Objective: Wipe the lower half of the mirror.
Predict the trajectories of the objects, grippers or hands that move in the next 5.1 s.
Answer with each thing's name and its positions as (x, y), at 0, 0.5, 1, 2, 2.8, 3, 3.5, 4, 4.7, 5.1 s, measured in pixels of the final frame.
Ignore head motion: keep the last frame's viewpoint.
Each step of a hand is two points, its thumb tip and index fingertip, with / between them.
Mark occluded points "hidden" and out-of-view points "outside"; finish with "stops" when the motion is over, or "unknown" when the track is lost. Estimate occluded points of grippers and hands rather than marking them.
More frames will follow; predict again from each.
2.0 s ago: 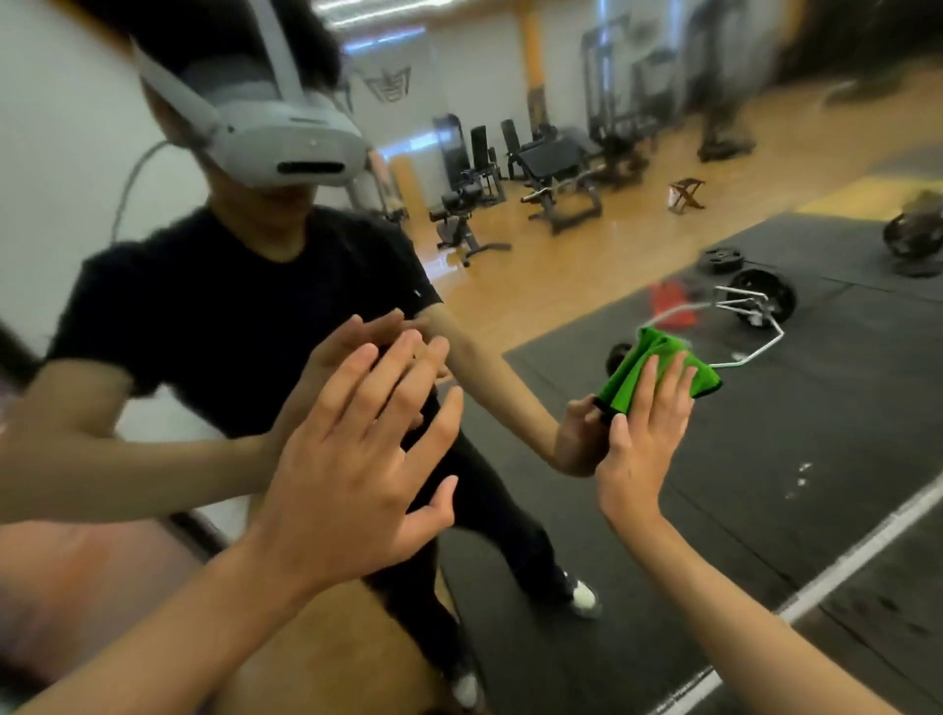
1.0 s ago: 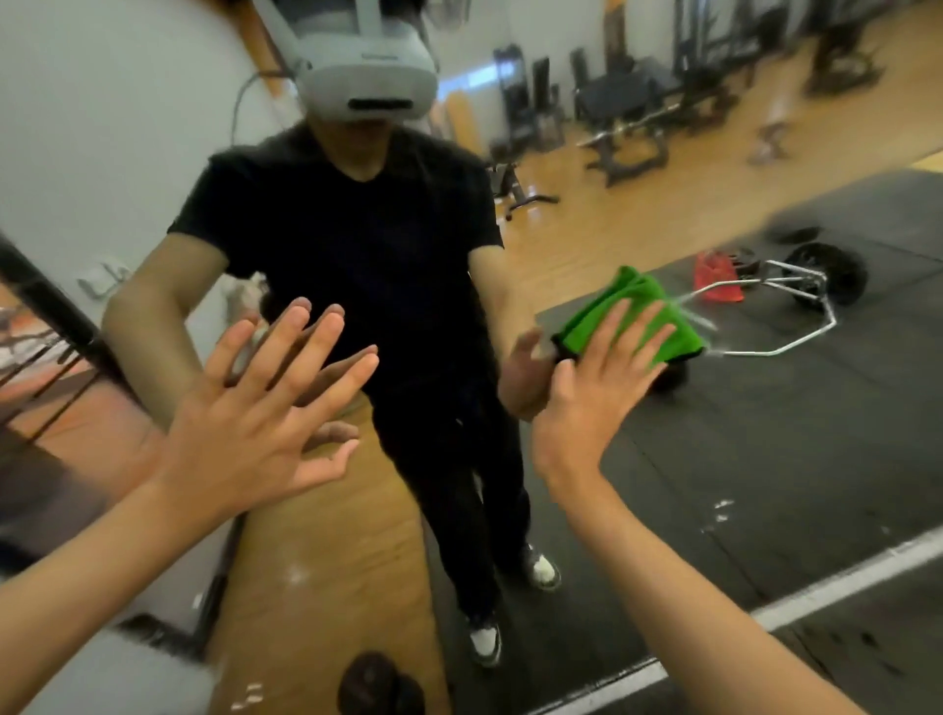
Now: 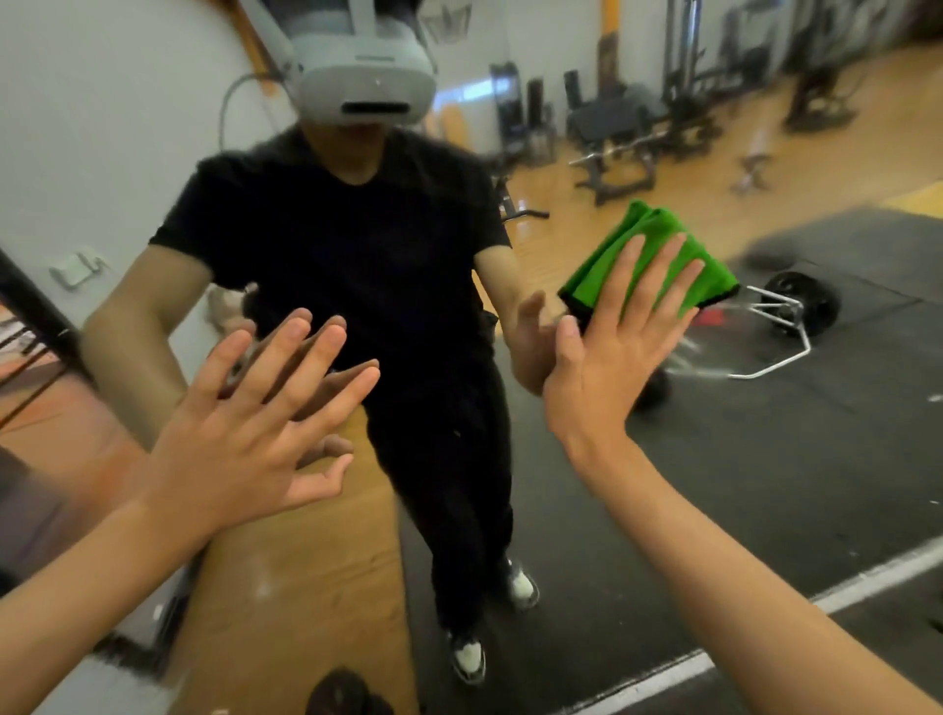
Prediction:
green cleaning cloth: (648, 268) (604, 231) (638, 320) (678, 278) (596, 318) (614, 244) (629, 277) (570, 311) (459, 433) (670, 324)
right hand: (569, 290)/(643, 239) (523, 274)/(592, 198) (588, 337)/(646, 302) (619, 298)/(679, 253) (544, 360)/(551, 293) (537, 270)/(612, 210) (572, 306)/(628, 245) (520, 341)/(569, 283) (410, 485)/(420, 422) (634, 329)/(692, 307)

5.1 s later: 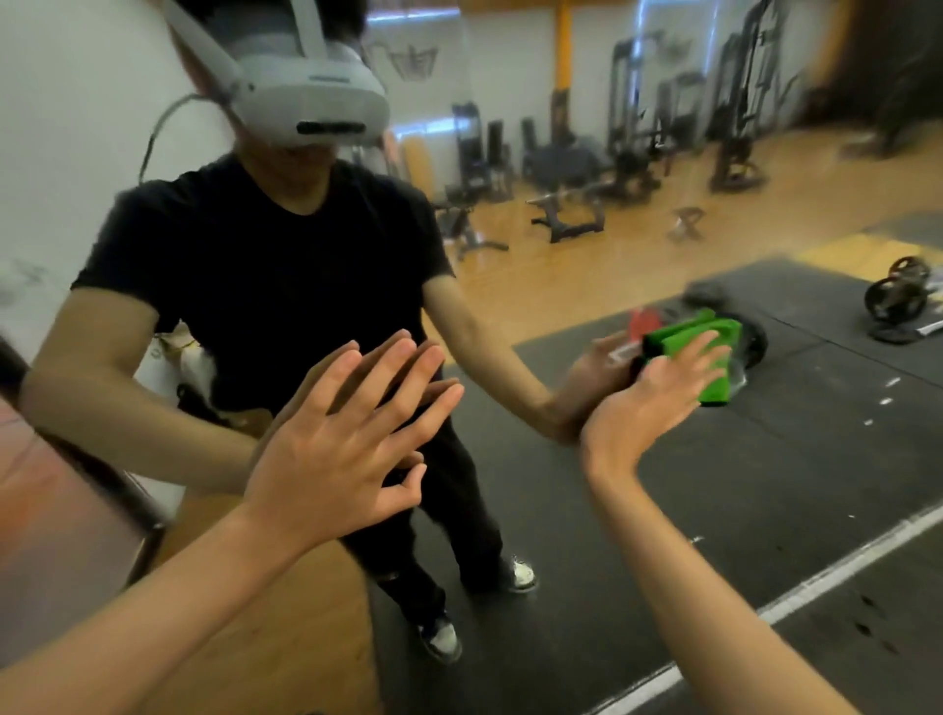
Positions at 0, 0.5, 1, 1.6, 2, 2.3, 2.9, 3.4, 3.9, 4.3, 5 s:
green cleaning cloth: (693, 355) (675, 273) (700, 331) (691, 348) (707, 359) (862, 303) (856, 256) (871, 233) (862, 241) (903, 233) (782, 293)
left hand: (411, 439)/(443, 361) (412, 440)/(442, 361) (412, 437)/(440, 359) (620, 374)/(657, 297) (651, 361)/(686, 278) (644, 357)/(679, 278) (643, 353)/(676, 277) (639, 360)/(670, 283) (638, 357)/(666, 280) (638, 354)/(666, 279) (645, 347)/(669, 279)
right hand: (665, 359)/(707, 341) (624, 293)/(687, 244) (655, 353)/(704, 316) (661, 386)/(673, 334) (687, 400)/(687, 348) (837, 318)/(872, 296) (816, 271)/(855, 238) (832, 254)/(862, 215) (816, 263)/(854, 222) (861, 247)/(892, 214) (739, 328)/(751, 278)

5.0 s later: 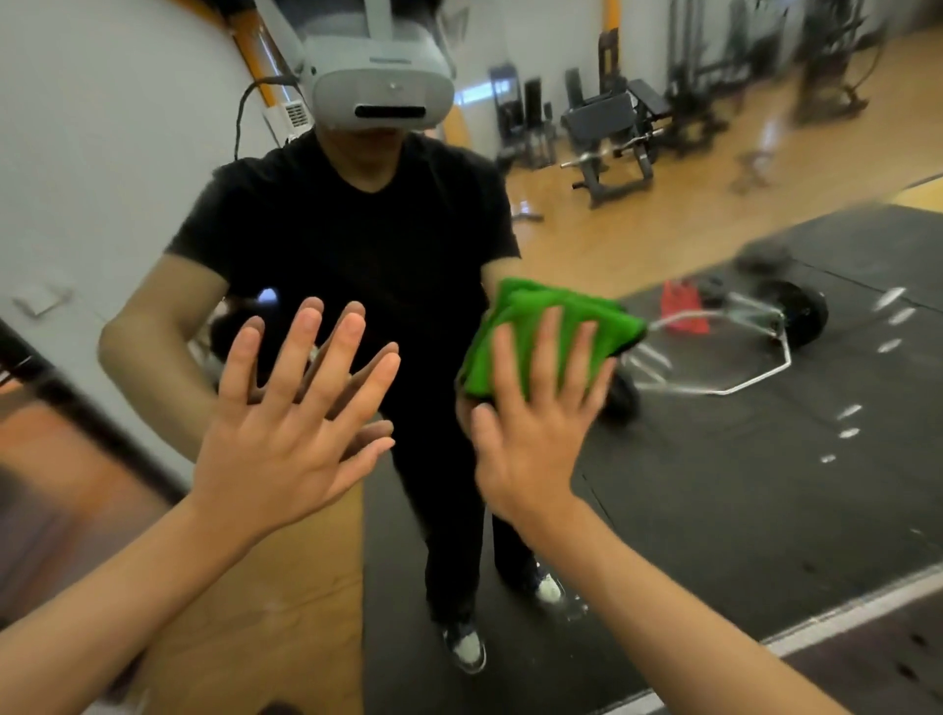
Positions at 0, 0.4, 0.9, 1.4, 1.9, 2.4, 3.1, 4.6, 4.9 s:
green cleaning cloth: (547, 338) (671, 338) (722, 351) (732, 317) (709, 230) (754, 246) (526, 445) (516, 306) (725, 319)
right hand: (483, 387)/(505, 319) (619, 355)/(668, 309) (675, 377)/(729, 328) (695, 346)/(735, 289) (650, 264)/(706, 200) (702, 275)/(768, 219) (469, 505)/(482, 432) (457, 391)/(459, 304) (671, 338)/(738, 296)

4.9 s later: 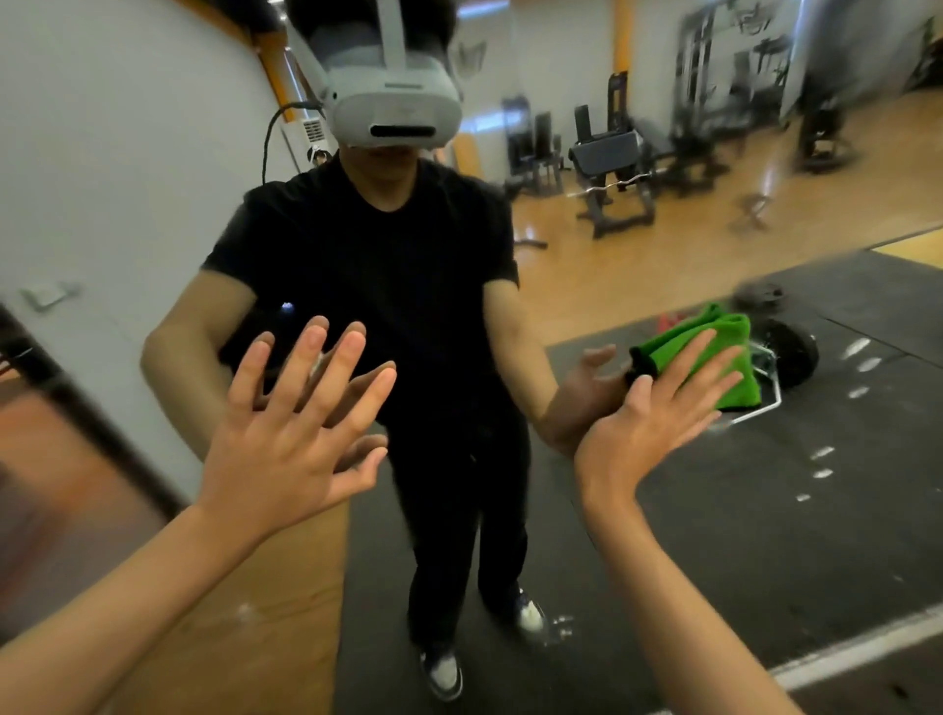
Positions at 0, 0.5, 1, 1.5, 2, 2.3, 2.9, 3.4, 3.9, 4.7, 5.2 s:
green cleaning cloth: (698, 358) (664, 407) (682, 389) (691, 394) (911, 331) (766, 386) (908, 222) (915, 209) (934, 225) (699, 412) (768, 399)
left hand: (371, 422)/(371, 348) (371, 425)/(372, 352) (440, 436)/(450, 348) (600, 388)/(632, 304) (589, 380)/(625, 306) (588, 383)/(620, 309) (591, 378)/(627, 302) (596, 380)/(629, 305) (591, 375)/(626, 301) (590, 382)/(621, 308) (592, 381)/(621, 307)
right hand: (648, 372)/(712, 338) (619, 431)/(661, 385) (645, 417)/(684, 369) (650, 434)/(679, 377) (869, 350)/(919, 324) (736, 432)/(730, 380) (833, 263)/(891, 196) (845, 257)/(878, 186) (879, 265)/(909, 202) (666, 463)/(664, 406) (709, 434)/(738, 381)

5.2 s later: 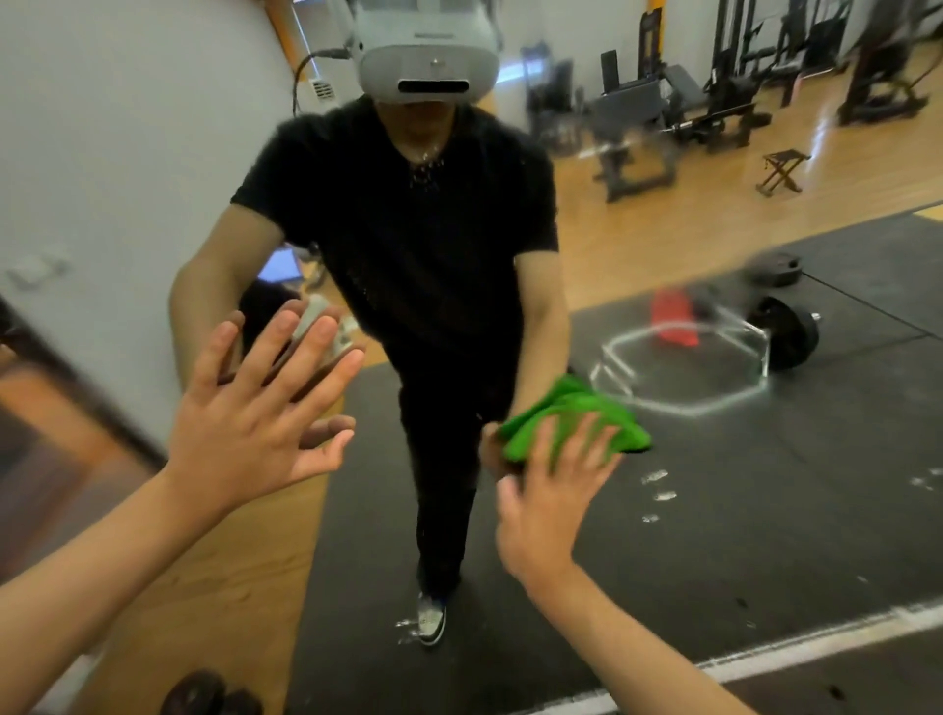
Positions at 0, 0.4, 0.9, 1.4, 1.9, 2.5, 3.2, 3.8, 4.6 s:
green cleaning cloth: (572, 422) (689, 269) (431, 122) (461, 260) (527, 332) (433, 331) (636, 359) (765, 325) (707, 364)
left hand: (347, 404)/(345, 330) (349, 406)/(348, 330) (347, 406)/(350, 331) (345, 406)/(349, 331) (348, 402)/(349, 327) (342, 403)/(328, 318) (346, 401)/(325, 317) (547, 365)/(566, 260) (595, 345)/(622, 246)
right hand: (507, 458)/(540, 401) (615, 301)/(687, 245) (342, 232)/(363, 98) (421, 376)/(403, 276) (458, 379)/(488, 307) (404, 407)/(374, 345) (599, 400)/(596, 347) (702, 364)/(743, 300) (684, 426)/(669, 369)

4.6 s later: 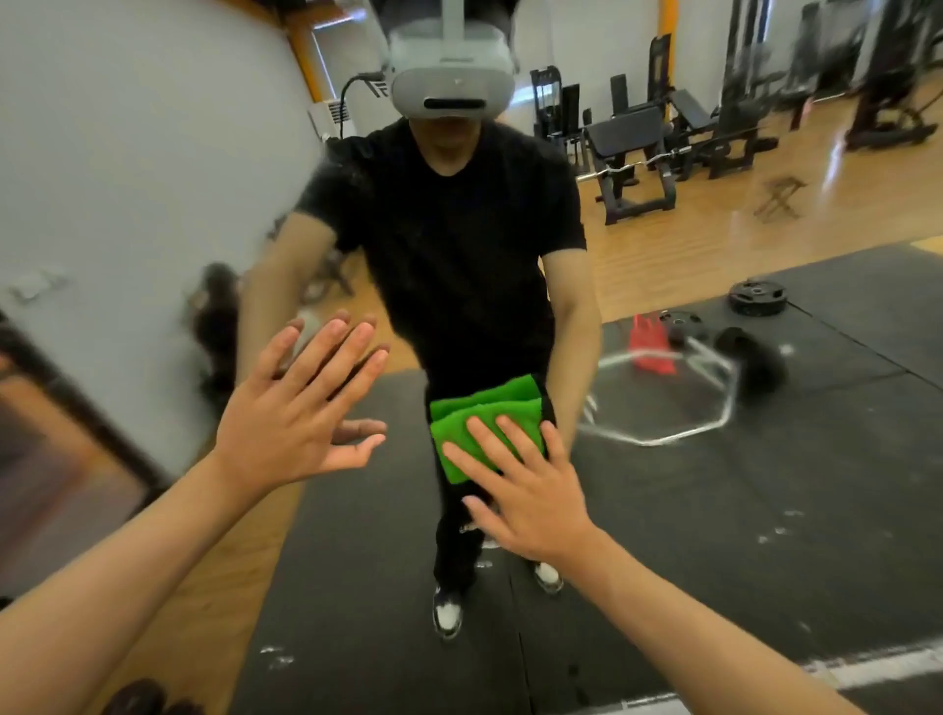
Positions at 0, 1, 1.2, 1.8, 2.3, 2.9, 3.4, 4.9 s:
green cleaning cloth: (491, 427) (413, 236) (615, 142) (661, 89) (715, 120) (706, 274) (728, 327) (617, 455)
right hand: (467, 484)/(448, 432) (387, 330)/(364, 246) (544, 220)/(567, 124) (583, 148)/(646, 56) (647, 184)/(694, 97) (630, 299)/(711, 252) (650, 339)/(723, 309) (598, 499)/(583, 451)

